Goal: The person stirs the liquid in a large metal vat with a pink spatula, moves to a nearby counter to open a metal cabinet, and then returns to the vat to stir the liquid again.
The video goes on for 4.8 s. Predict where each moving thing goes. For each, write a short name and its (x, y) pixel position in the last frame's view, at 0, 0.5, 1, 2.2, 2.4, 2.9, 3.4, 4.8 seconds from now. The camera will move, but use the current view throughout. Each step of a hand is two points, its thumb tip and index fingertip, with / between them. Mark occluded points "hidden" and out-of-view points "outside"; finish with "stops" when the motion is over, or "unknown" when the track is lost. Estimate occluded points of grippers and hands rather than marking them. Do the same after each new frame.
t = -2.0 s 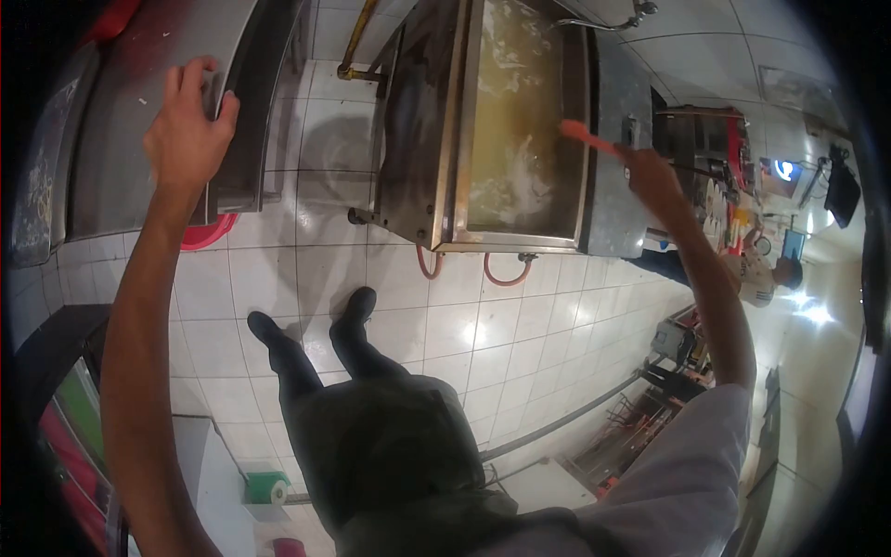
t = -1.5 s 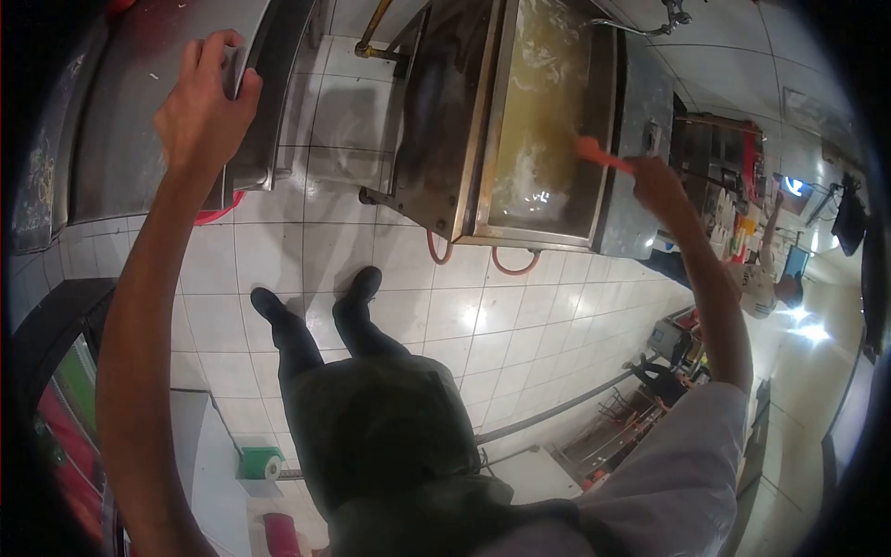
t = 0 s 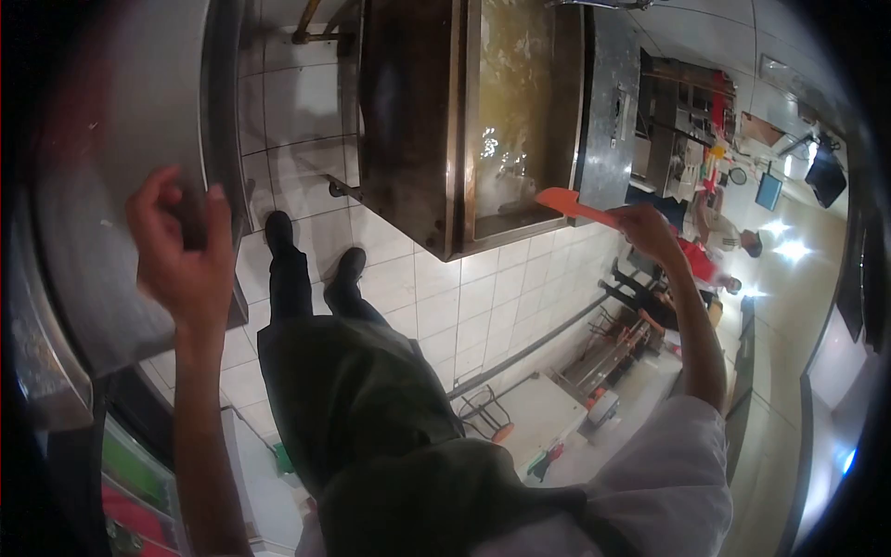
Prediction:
pink silicone spatula: (585, 212) (556, 226) (572, 202) (546, 209) (561, 203) (534, 219) (519, 227) (572, 217)
left hand: (212, 190)/(177, 168) (173, 218)/(136, 203) (162, 231)/(132, 213) (164, 225)/(136, 210) (167, 225)/(137, 210) (168, 220)/(137, 207) (169, 215)/(139, 199) (164, 208)/(138, 198)
right hand: (618, 221)/(608, 214) (597, 235)/(587, 229) (599, 206)/(598, 205) (578, 215)/(586, 218) (584, 213)/(593, 210) (570, 228)/(576, 233) (551, 230)/(563, 240) (605, 224)/(612, 228)

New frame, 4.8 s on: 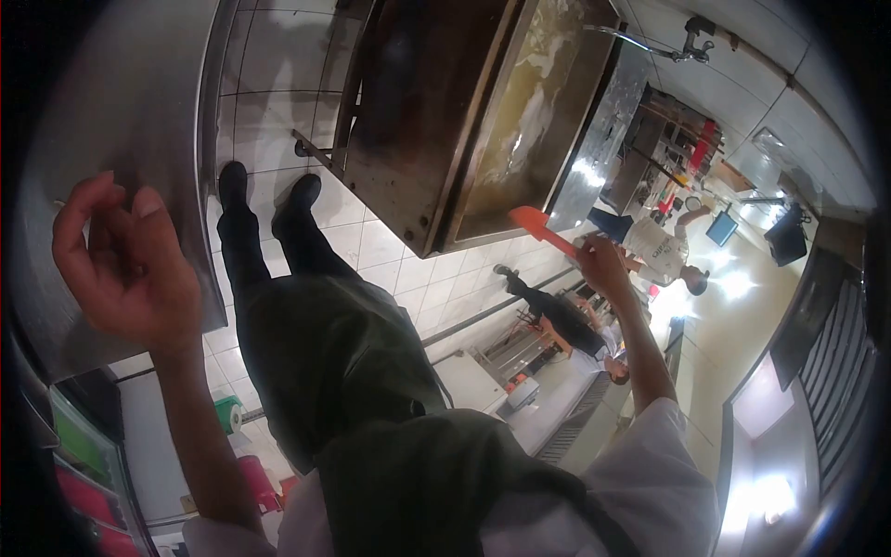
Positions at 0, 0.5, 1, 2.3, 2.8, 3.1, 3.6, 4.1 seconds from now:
pink silicone spatula: (548, 235) (539, 236) (551, 202) (544, 240) (521, 239) (525, 238) (507, 238) (528, 251)
left hand: (137, 195)/(102, 180) (137, 197)/(101, 178) (147, 187)/(102, 171) (140, 197)/(108, 177) (146, 195)/(103, 176) (139, 196)/(104, 173) (138, 193)/(104, 172) (139, 178)/(113, 165)
right hand: (579, 249)/(583, 254) (573, 249)/(578, 254) (581, 217)/(588, 221) (572, 258)/(579, 262) (563, 255)/(571, 258) (562, 254)/(570, 258) (540, 255)/(549, 263) (563, 275)/(567, 287)

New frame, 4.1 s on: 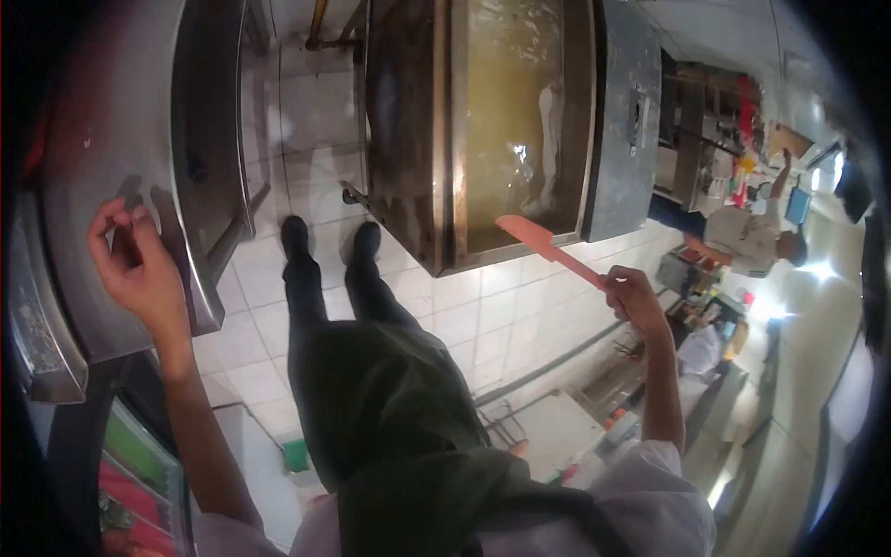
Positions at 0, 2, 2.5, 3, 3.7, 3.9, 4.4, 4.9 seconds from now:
pink silicone spatula: (557, 255) (230, 286) (227, 275) (435, 317) (444, 358) (444, 351) (447, 344) (465, 343)
left hand: (137, 209)/(122, 202) (185, 216)/(161, 208) (183, 201)/(162, 198) (211, 221)/(202, 218) (434, 223)/(426, 230) (437, 226)/(429, 230) (430, 231)/(427, 233) (420, 272)/(417, 274)
right hand: (603, 276)/(610, 290) (251, 298)/(239, 286) (248, 294)/(244, 286) (439, 346)/(438, 337) (439, 375)/(434, 370) (441, 370)/(436, 365) (444, 363)/(439, 357) (460, 364)/(457, 358)

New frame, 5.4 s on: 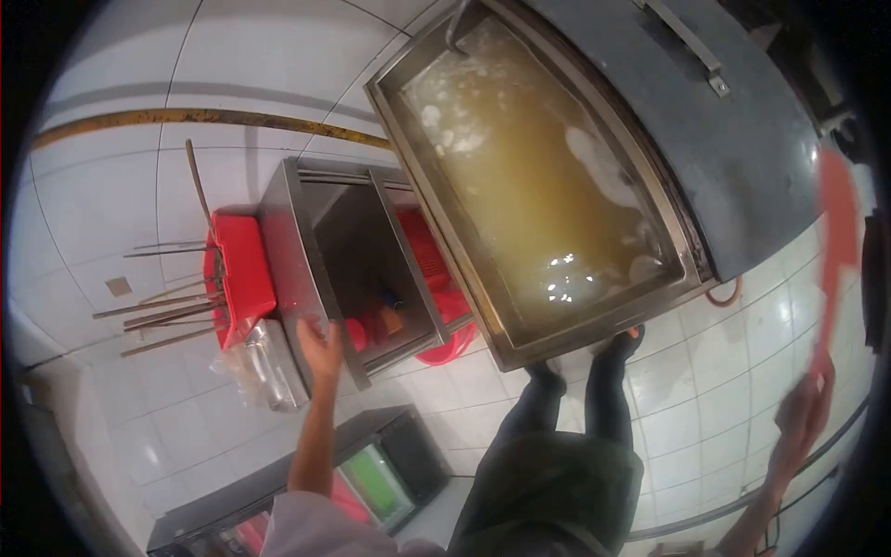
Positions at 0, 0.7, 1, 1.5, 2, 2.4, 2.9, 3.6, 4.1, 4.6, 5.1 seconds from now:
pink silicone spatula: (833, 278) (476, 192) (518, 240) (442, 168) (461, 198) (498, 168) (460, 181) (434, 165) (455, 182) (461, 180) (411, 136)
left hand: (336, 324)/(325, 326) (324, 301)/(312, 317) (324, 302)/(313, 317) (325, 301)/(315, 317) (323, 300)/(313, 315) (321, 301)/(313, 315) stops
right hand: (802, 387)/(803, 367) (534, 221)/(529, 216) (592, 283)/(568, 256) (501, 186)/(487, 177) (520, 210)/(505, 201) (539, 184)/(541, 176) (506, 193)/(507, 197) (466, 181)/(455, 170) (483, 202)/(482, 186) (515, 212)/(532, 212) (445, 155)/(439, 149)

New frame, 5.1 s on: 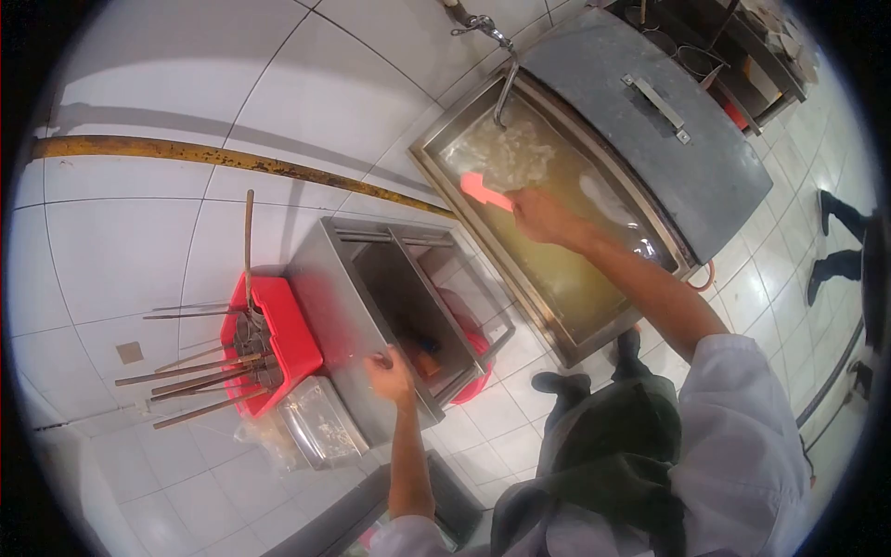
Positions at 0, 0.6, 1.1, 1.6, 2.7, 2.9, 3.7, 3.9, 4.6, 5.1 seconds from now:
pink silicone spatula: (489, 196) (476, 177) (466, 175) (504, 191) (474, 155) (471, 171) (485, 207) (488, 215) (566, 307) (532, 261)
right hand: (520, 210)/(508, 206) (491, 185)/(494, 186) (470, 182)/(482, 174) (534, 187)/(527, 186) (478, 183)/(484, 175) (481, 182)/(485, 175) (463, 179)/(472, 173) (486, 206)/(492, 204) (560, 310)/(583, 295) (531, 262)/(552, 266)

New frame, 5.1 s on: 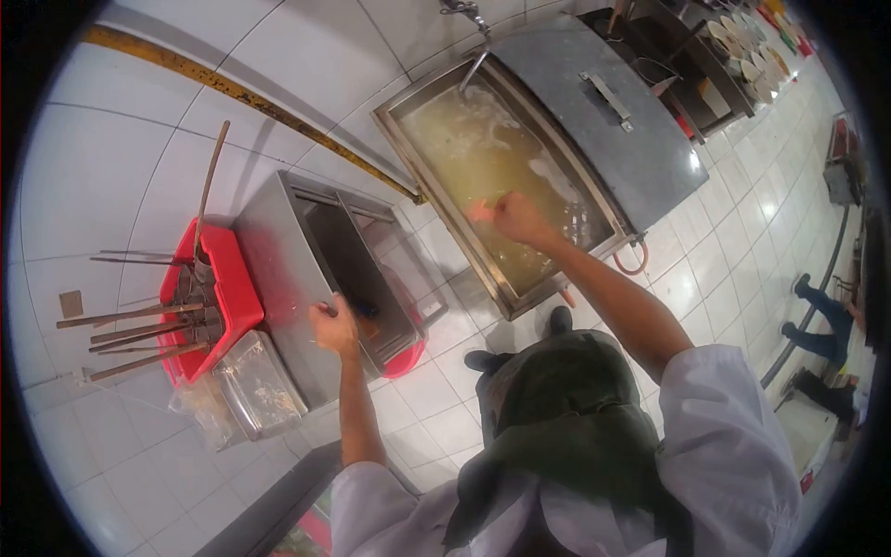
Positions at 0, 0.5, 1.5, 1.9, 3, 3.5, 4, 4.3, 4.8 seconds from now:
pink silicone spatula: (483, 212) (416, 140) (483, 221) (516, 267) (411, 128) (450, 178) (504, 262) (520, 268) (454, 189)
right hand: (482, 211)/(500, 219) (409, 138)/(427, 145) (473, 218)/(505, 222) (515, 268)/(528, 268) (424, 126)/(426, 132) (459, 166)/(458, 173) (516, 251)/(517, 253) (540, 265)/(533, 268) (469, 182)/(467, 189)

